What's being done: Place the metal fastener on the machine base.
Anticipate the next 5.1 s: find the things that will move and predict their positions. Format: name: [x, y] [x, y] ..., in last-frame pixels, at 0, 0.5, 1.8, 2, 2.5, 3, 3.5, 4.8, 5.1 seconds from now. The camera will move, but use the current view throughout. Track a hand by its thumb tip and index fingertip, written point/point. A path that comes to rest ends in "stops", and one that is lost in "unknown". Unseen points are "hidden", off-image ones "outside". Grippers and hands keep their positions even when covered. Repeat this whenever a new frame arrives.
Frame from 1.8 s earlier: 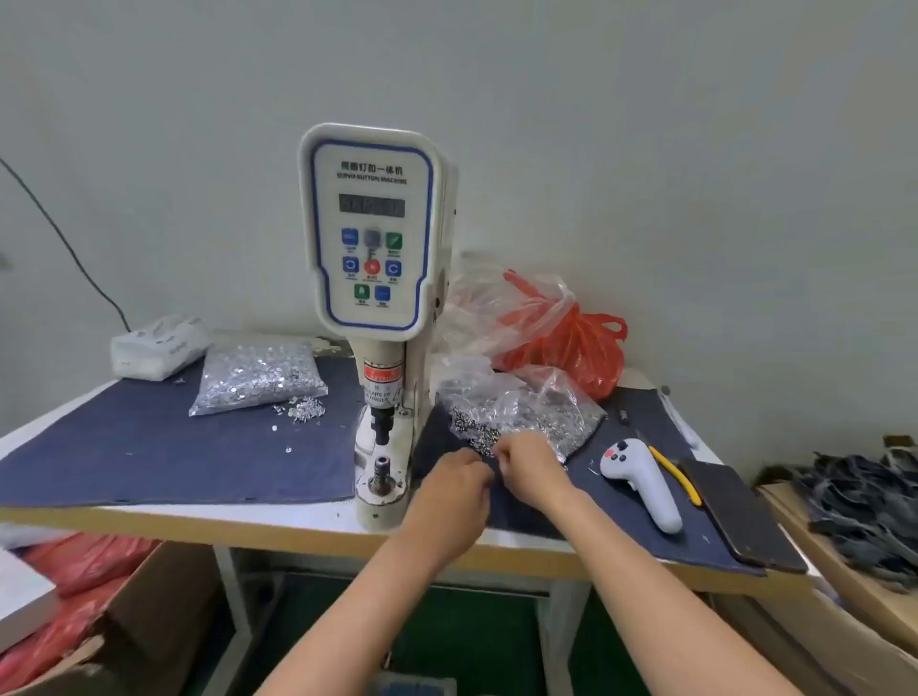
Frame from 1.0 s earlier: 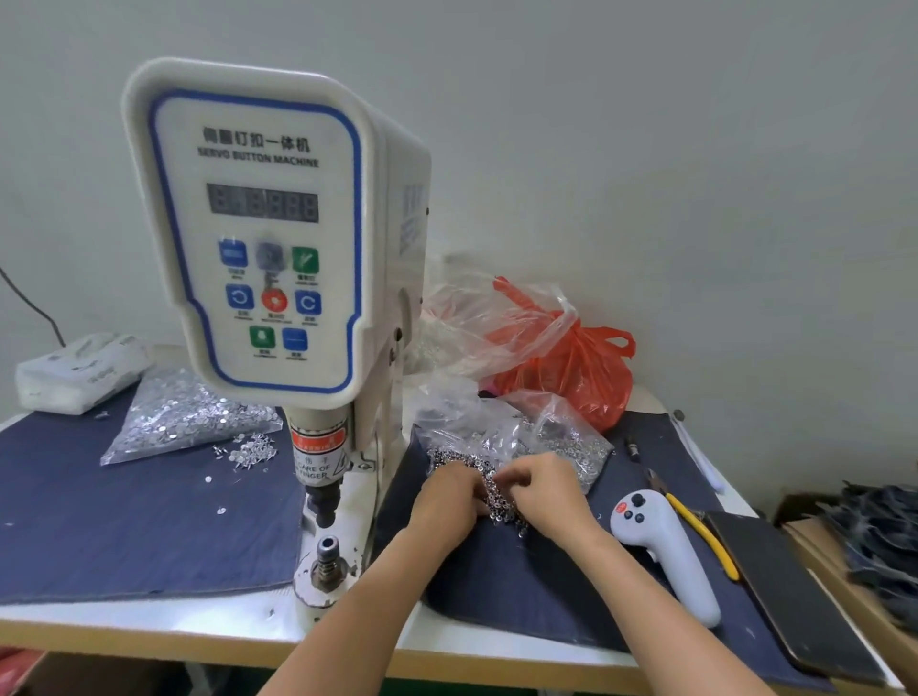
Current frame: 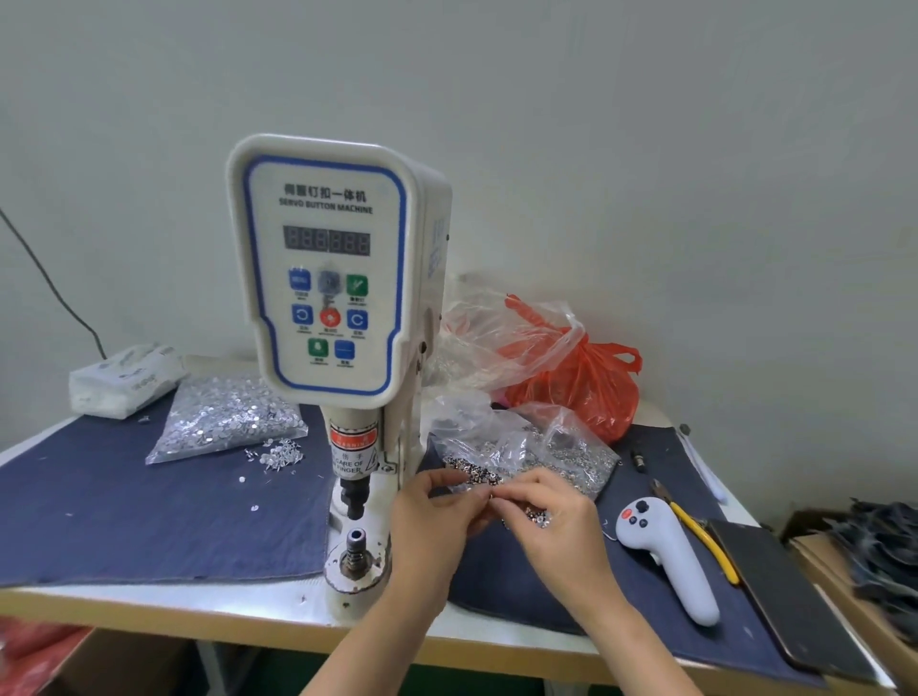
small silver metal fastener: [491, 491] [401, 518] [335, 530] [347, 520] [358, 524] [354, 523] [351, 518] [358, 527] [355, 524]
left hand: [484, 486]/[466, 479] [393, 530]/[397, 521] [338, 525]/[339, 536] [351, 515]/[346, 531] [360, 526]/[364, 537] [358, 526]/[355, 537] [353, 522]/[355, 531] [358, 522]/[353, 534] [357, 525]/[352, 539]
right hand: [492, 500]/[485, 492] [403, 526]/[393, 531] [363, 556]/[348, 565] [393, 563]/[372, 575] [405, 563]/[382, 573] [410, 568]/[388, 577] [413, 558]/[395, 565] [363, 522]/[342, 528] [359, 522]/[336, 532]

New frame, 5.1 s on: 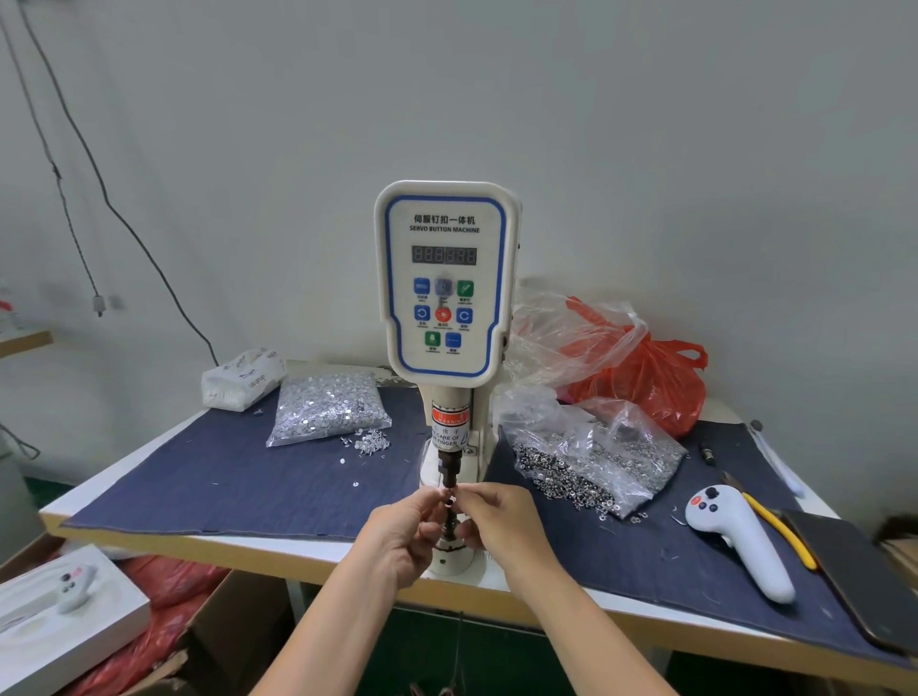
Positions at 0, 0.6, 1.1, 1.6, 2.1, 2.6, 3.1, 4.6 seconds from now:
right hand: [454, 490]/[437, 495] [449, 490]/[442, 496] [552, 515]/[543, 505] [553, 528]/[544, 512] stops

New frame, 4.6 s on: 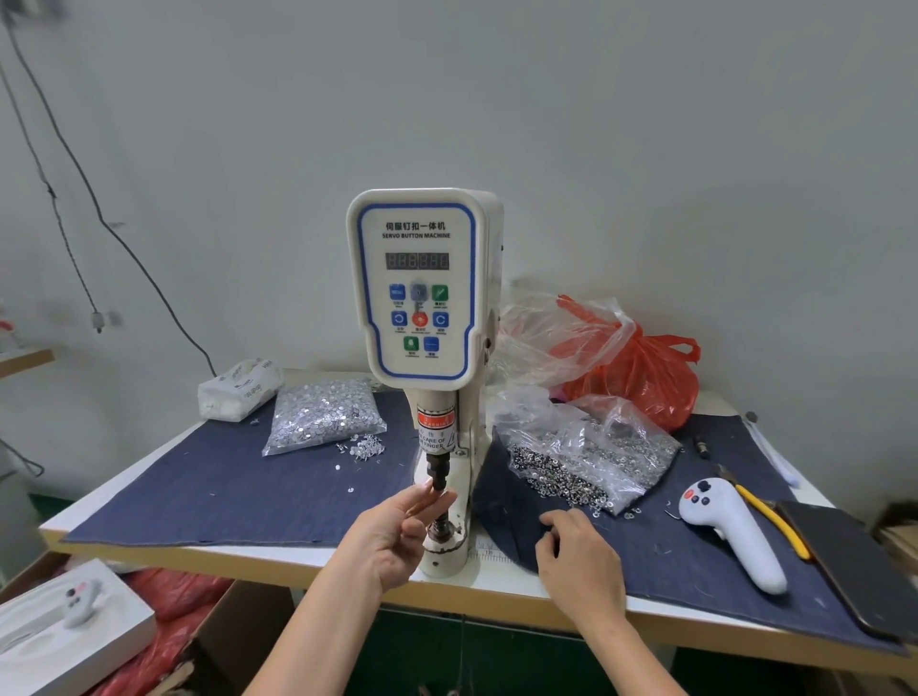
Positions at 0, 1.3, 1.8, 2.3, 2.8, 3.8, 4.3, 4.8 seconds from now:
small silver metal fastener: [438, 492] [438, 491] [435, 486] [442, 511] [449, 500] [436, 520] [436, 496] [438, 494]
left hand: [433, 488]/[439, 500] [434, 494]/[438, 500] [433, 489]/[436, 494] [443, 516]/[451, 522] [452, 499]/[459, 522] [438, 532]/[437, 535] [437, 501]/[436, 504] [437, 497]/[441, 503]
right hand: [544, 529]/[537, 513] [545, 527]/[537, 513] [545, 527]/[538, 512] [464, 504]/[452, 508] [449, 508]/[440, 507] [442, 522]/[433, 520] [497, 507]/[482, 497] [518, 522]/[505, 513]

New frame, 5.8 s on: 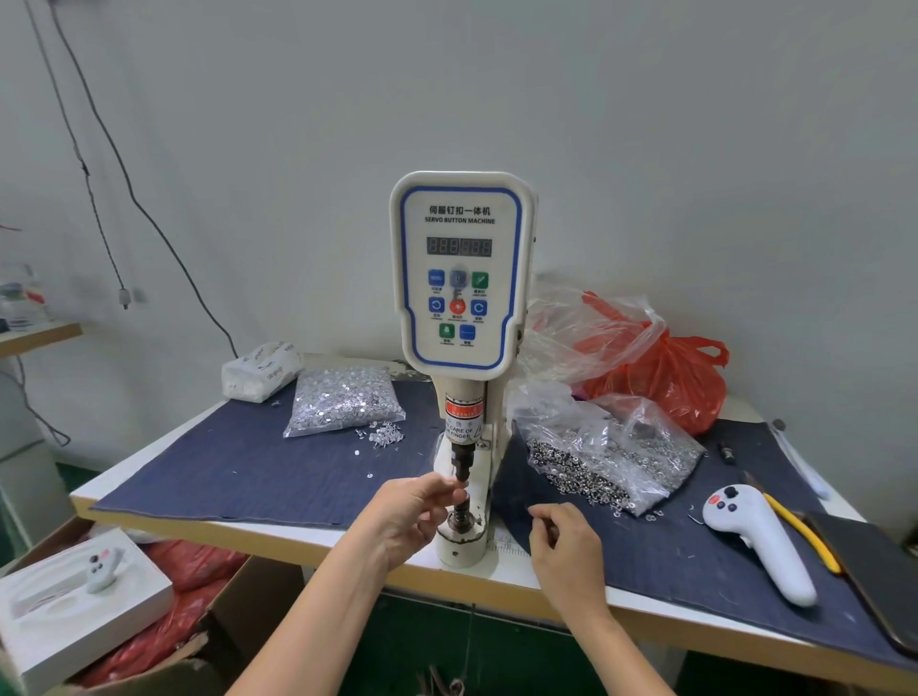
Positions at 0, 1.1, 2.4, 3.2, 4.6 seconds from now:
left hand: [457, 488]/[465, 493] [455, 481]/[464, 493] [456, 477]/[470, 488] [431, 484]/[443, 503] [435, 497]/[444, 508]
right hand: [538, 519]/[526, 509] [536, 519]/[526, 509] [467, 474]/[469, 488] [459, 487]/[457, 492] [456, 501]/[457, 500]

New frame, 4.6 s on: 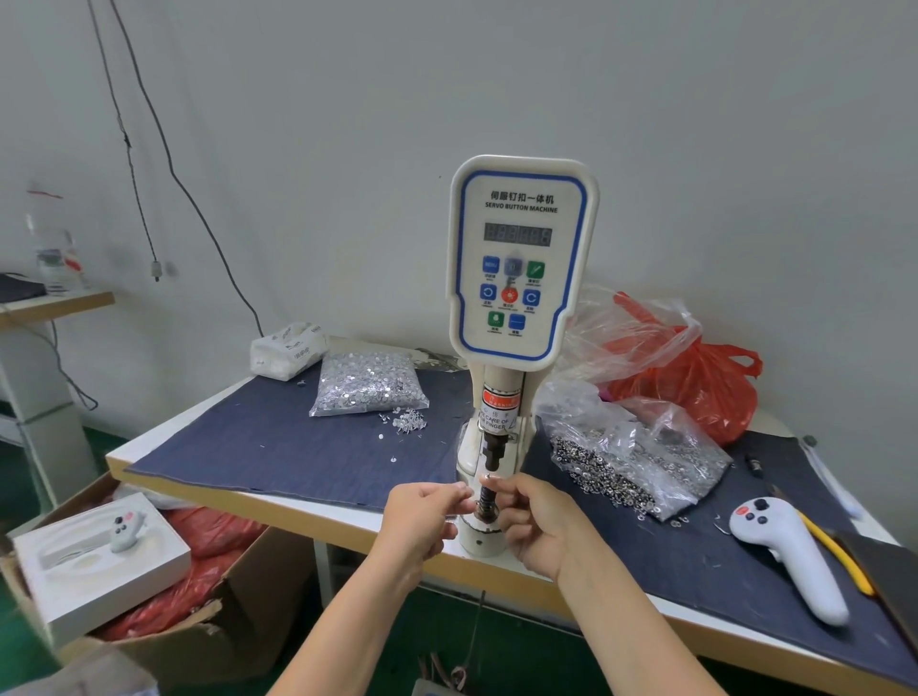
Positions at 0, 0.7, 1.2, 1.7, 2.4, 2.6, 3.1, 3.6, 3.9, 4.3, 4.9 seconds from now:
left hand: [463, 486]/[471, 497] [464, 493]/[472, 501] [463, 494]/[472, 504] [465, 490]/[474, 499] [494, 475]/[498, 463] [497, 474]/[498, 466] [487, 476]/[493, 470] [487, 472]/[491, 468] [494, 468]/[497, 465] [491, 475]/[492, 473] [486, 472]/[486, 476]
right hand: [484, 491]/[486, 490] [486, 483]/[500, 486] [492, 475]/[482, 481] [492, 472]/[480, 477] [494, 477]/[484, 480] [492, 482]/[488, 484] [491, 477]/[480, 478] [491, 471]/[478, 477] [495, 474]/[485, 480] [488, 486]/[488, 490] [504, 487]/[500, 496]

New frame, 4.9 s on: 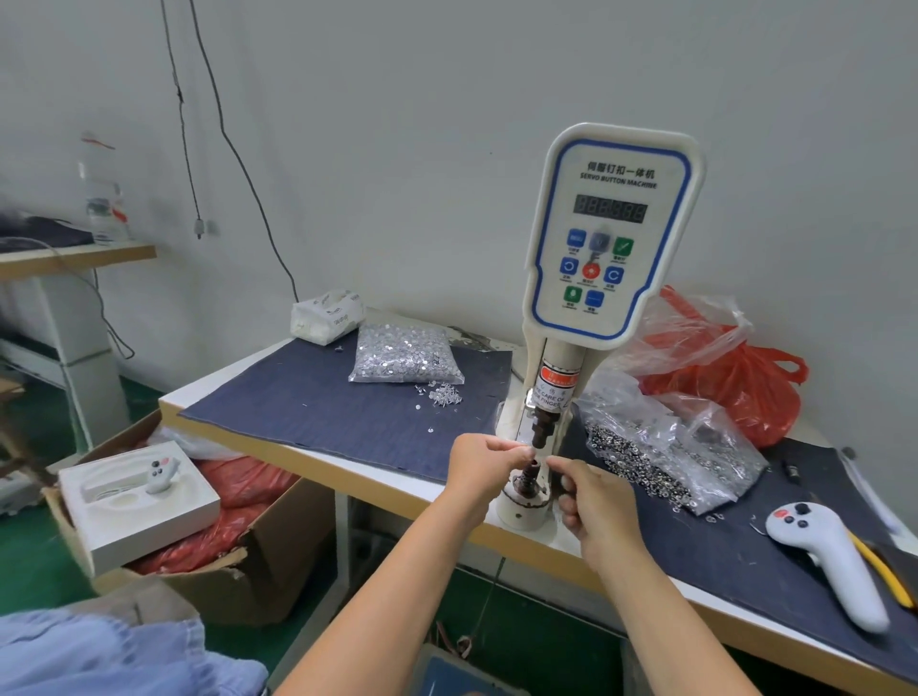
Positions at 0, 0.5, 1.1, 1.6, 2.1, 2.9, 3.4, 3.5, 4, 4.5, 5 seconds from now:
right hand: [548, 465]/[543, 473] [568, 473]/[564, 483] [597, 490]/[588, 483] [600, 480]/[583, 470] [602, 489]/[587, 482] [597, 489]/[586, 482] [596, 489]/[586, 480] [596, 489]/[586, 480] [596, 490]/[586, 481] [597, 491]/[587, 481] [646, 471]/[635, 479]

